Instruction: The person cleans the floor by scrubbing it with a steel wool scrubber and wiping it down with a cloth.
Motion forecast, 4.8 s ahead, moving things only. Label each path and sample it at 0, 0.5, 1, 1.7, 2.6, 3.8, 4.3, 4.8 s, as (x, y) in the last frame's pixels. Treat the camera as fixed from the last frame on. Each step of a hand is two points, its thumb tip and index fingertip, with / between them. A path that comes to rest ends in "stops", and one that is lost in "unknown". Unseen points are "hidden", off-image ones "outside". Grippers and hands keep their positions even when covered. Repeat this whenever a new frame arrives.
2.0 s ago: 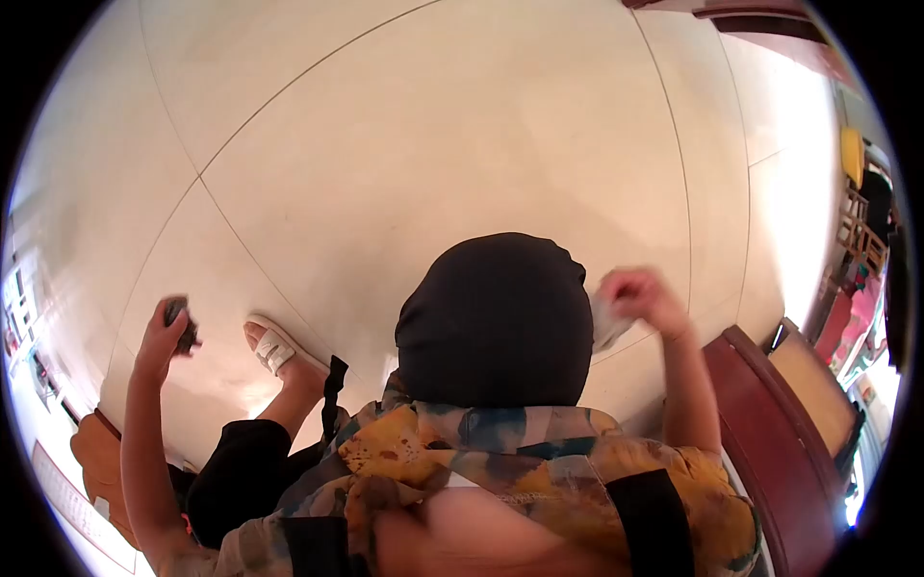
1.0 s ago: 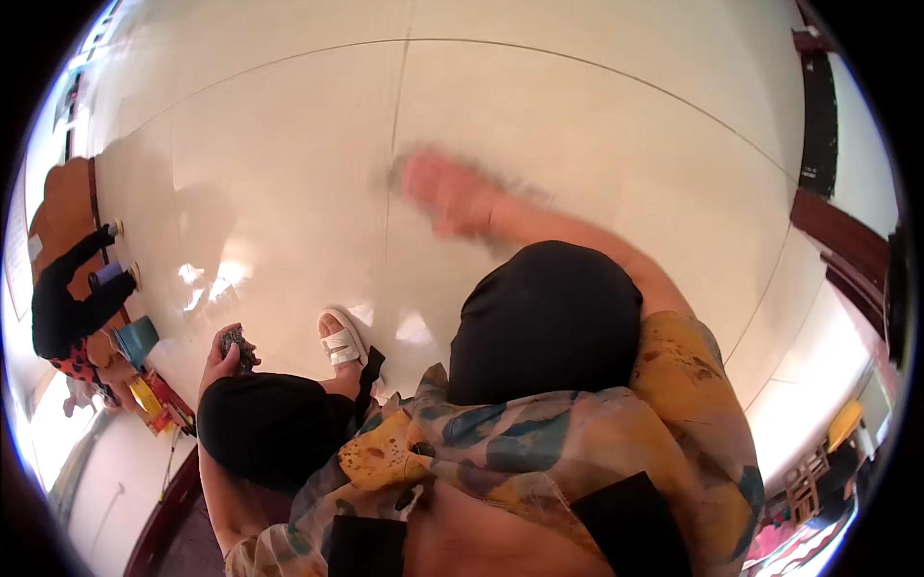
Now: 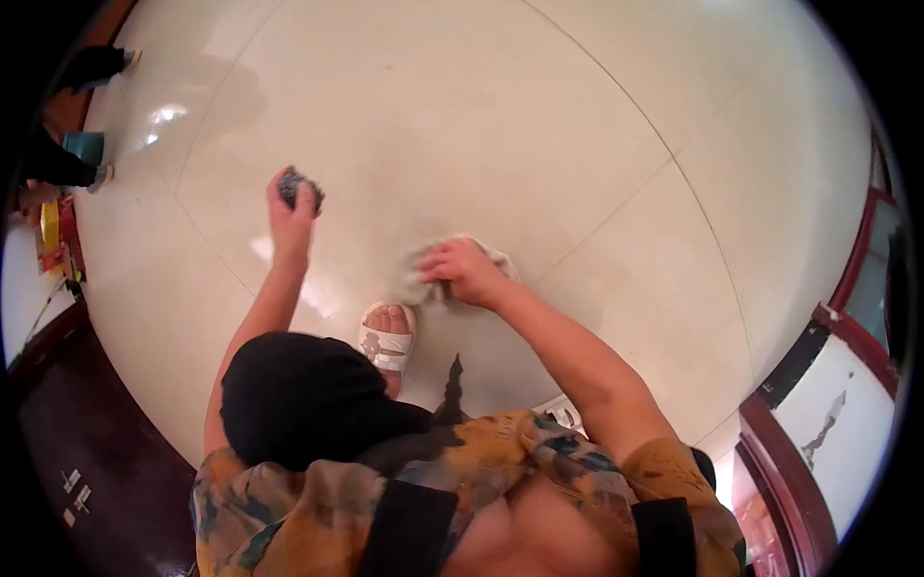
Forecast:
steel wool scrubber: (299, 190) (303, 149) (304, 151) (313, 149) (519, 240) (521, 248) (537, 277) (562, 438)
light gray cloth: (450, 270) (556, 54) (428, 253) (456, 412) (586, 400) (519, 486) (578, 469) (540, 512)
left hand: (304, 185)/(292, 172) (314, 159)/(298, 134) (314, 157)/(298, 135) (320, 156)/(307, 135) (511, 243)/(538, 231) (514, 251)/(540, 246) (526, 280)/(554, 276) (557, 443)/(566, 433)
right hand: (447, 273)/(426, 275) (542, 81)/(548, 52) (452, 239)/(433, 230) (474, 414)/(470, 409) (601, 405)/(610, 391) (502, 486)/(511, 488) (542, 477)/(568, 471) (519, 506)/(529, 515)

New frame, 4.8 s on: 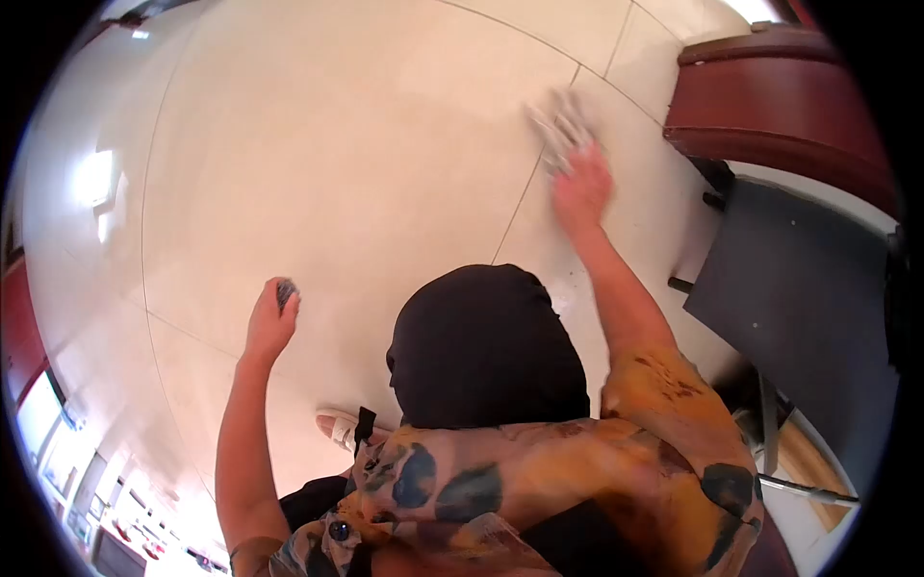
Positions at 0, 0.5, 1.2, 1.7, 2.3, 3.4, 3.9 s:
steel wool scrubber: (286, 293) (341, 236) (342, 233) (344, 239) (342, 251) (334, 258) (351, 275)
light gray cloth: (563, 130) (385, 145) (634, 159) (655, 138) (634, 315) (643, 176) (592, 342)
left hand: (294, 297)/(286, 286) (350, 239)/(329, 235) (353, 239)/(331, 234) (357, 243)/(337, 240) (357, 253)/(339, 255) (351, 257)/(332, 262) (360, 267)/(340, 269)
right hand: (559, 177)/(573, 149) (393, 183)/(372, 160) (620, 184)/(639, 166) (642, 156)/(662, 147) (628, 321)/(645, 307) (654, 171)/(664, 153) (576, 353)/(565, 349)

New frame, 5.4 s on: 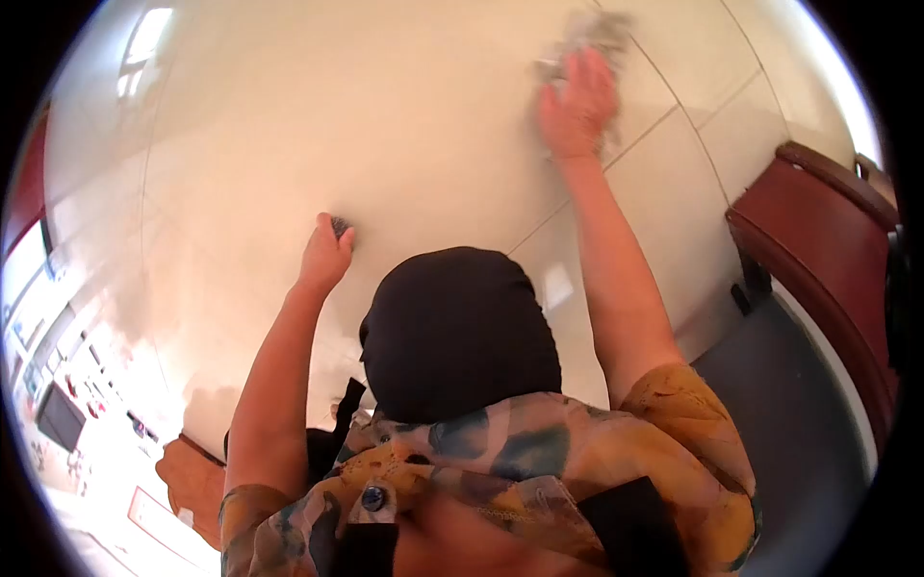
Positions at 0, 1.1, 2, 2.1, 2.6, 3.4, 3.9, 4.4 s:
steel wool scrubber: (339, 228) (259, 414) (231, 359) (231, 358) (233, 355) (230, 351) stops
light gray cloth: (589, 61) (283, 351) (307, 351) (384, 381) (280, 379) (515, 407) (432, 378) (370, 361)
left hand: (349, 230)/(331, 222) (251, 411)/(255, 411) (234, 356)/(221, 355) (235, 356)/(222, 354) (237, 353)/(226, 351) (233, 350)/(226, 353) (234, 338)/(226, 339) (234, 342)/(228, 342)
right hand: (549, 87)/(569, 56) (281, 352)/(281, 351) (311, 371)/(305, 373) (382, 403)/(376, 402) (292, 385)/(283, 373) (514, 399)/(530, 398) (436, 386)/(441, 372) (365, 375)/(363, 365)

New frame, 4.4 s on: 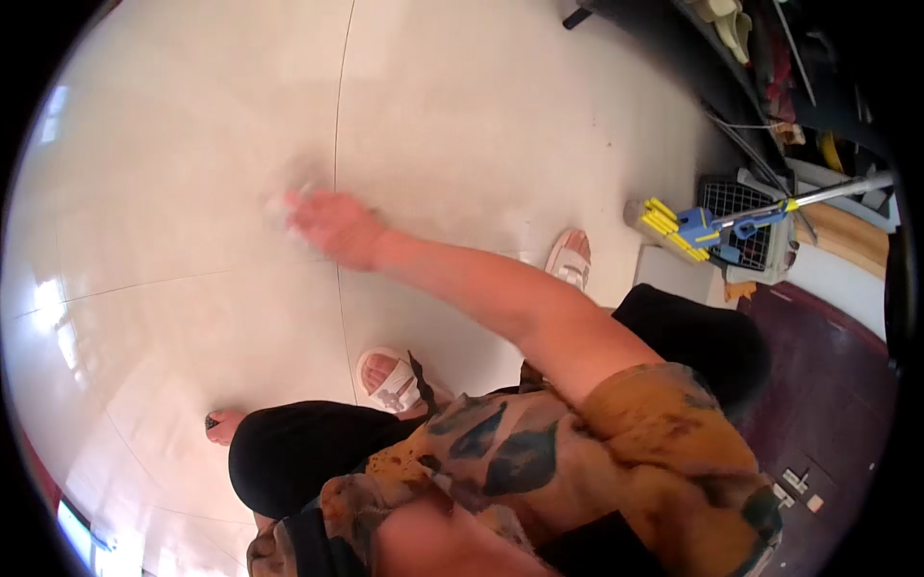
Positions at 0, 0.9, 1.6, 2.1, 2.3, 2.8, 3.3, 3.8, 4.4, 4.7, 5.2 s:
steel wool scrubber: (211, 423) (214, 419) (227, 434) (286, 522) (363, 506) (459, 479) (474, 497) (492, 511) (373, 499) (363, 483) (352, 482)
light gray cloth: (300, 202) (672, 125) (564, 162) (574, 49) (458, 167) (484, 23) (513, 278) (291, 251) (306, 298) (324, 417) (498, 387)
left hand: (211, 408)/(209, 419) (203, 401)/(198, 403) (215, 414)/(200, 398) (263, 515)/(260, 503) (344, 498)/(342, 489) (456, 481)/(455, 461) (475, 496)/(475, 486) (483, 513)/(478, 505) (371, 493)/(361, 500) (363, 476)/(351, 488) (351, 472)/(343, 484)
right hand: (311, 234)/(298, 220) (687, 132)/(694, 124) (568, 176)/(564, 159) (560, 68)/(561, 54) (484, 185)/(470, 182) (476, 5)/outside (504, 251)/(496, 274) (311, 252)/(291, 250) (313, 295)/(282, 279) (337, 399)/(323, 413) (496, 402)/(490, 411)

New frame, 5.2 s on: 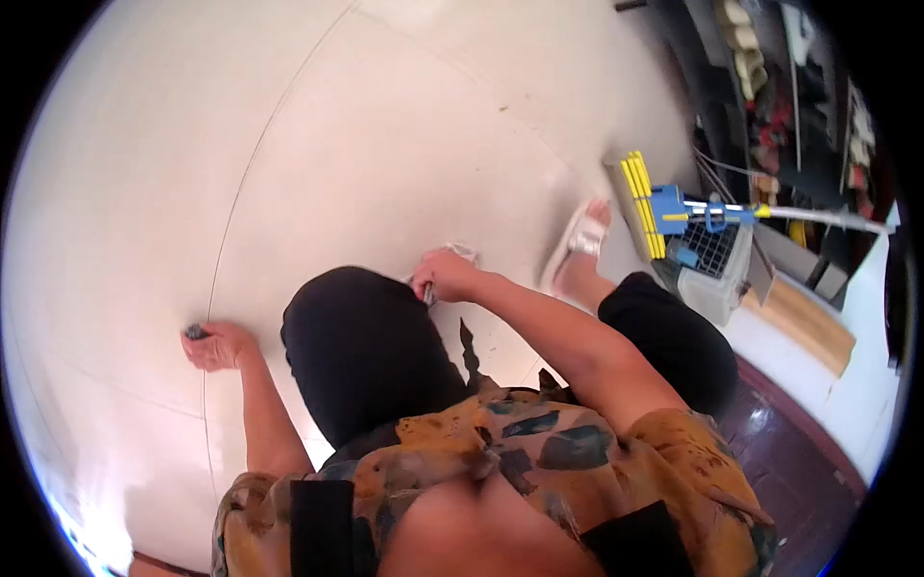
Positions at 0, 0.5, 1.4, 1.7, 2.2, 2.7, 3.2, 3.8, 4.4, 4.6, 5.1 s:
steel wool scrubber: (195, 333) (192, 331) (258, 193) (254, 192) (256, 193) (258, 193) (260, 192) (261, 192) (247, 189) (221, 203) (305, 383)
light gray cloth: (445, 265) (513, 150) (581, 140) (572, 111) (542, 186) (450, 184) (557, 148) (589, 168) (534, 265) (589, 224) (606, 185)
left hand: (201, 319)/(181, 330) (196, 313)/(176, 322) (267, 190)/(247, 177) (266, 190)/(245, 180) (268, 193)/(245, 177) (269, 192)/(246, 176) (273, 191)/(250, 175) (273, 193)/(252, 179) (263, 188)/(238, 177) (239, 199)/(219, 195) (311, 376)/(281, 368)
right hand: (433, 287)/(422, 296) (551, 163)/(541, 135) (604, 155)/(601, 127) (592, 130)/(594, 110) (574, 196)/(578, 167) (441, 191)/(427, 184) (543, 163)/(553, 148) (602, 190)/(605, 171) (550, 278)/(551, 256) (596, 231)/(601, 204) (609, 175)/(618, 152)

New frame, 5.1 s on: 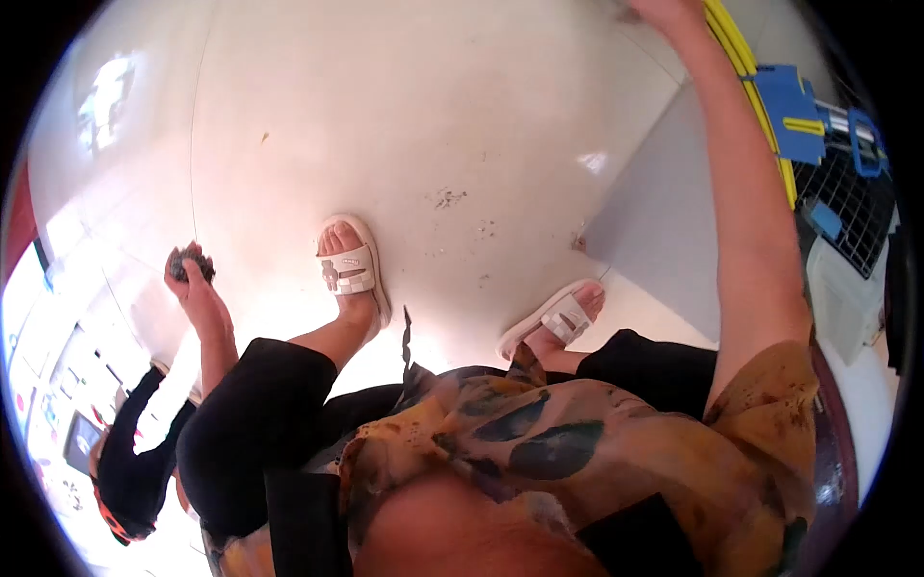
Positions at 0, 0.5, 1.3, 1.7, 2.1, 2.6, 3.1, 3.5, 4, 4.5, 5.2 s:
steel wool scrubber: (189, 265) (228, 354) (325, 386) (380, 401) (351, 376) (355, 411) (345, 413) (347, 412) (338, 383) (337, 372) (334, 363)
light gray cloth: (624, 10) (442, 164) (442, 130) (476, 98) (387, 312) (334, 38) (399, 327) (361, 94) (412, 294) (409, 276) (439, 292)
left hand: (186, 259)/(176, 251) (218, 352)/(211, 341) (333, 392)/(321, 364) (390, 407)/(384, 389) (351, 373)/(349, 359) (346, 409)/(345, 399) (338, 411)/(335, 400) (338, 411)/(336, 399) (329, 382)/(328, 369) (327, 372)/(328, 358) (324, 361)/(326, 351)
right hand: outside (476, 176)/(448, 162) (484, 127)/(456, 112) (515, 102)/(494, 73) (409, 302)/(385, 288) (333, 47)/(328, 23) (383, 307)/(372, 308) (376, 100)/(366, 89) (429, 270)/(388, 276) (440, 298)/(412, 279) (457, 318)/(439, 290)

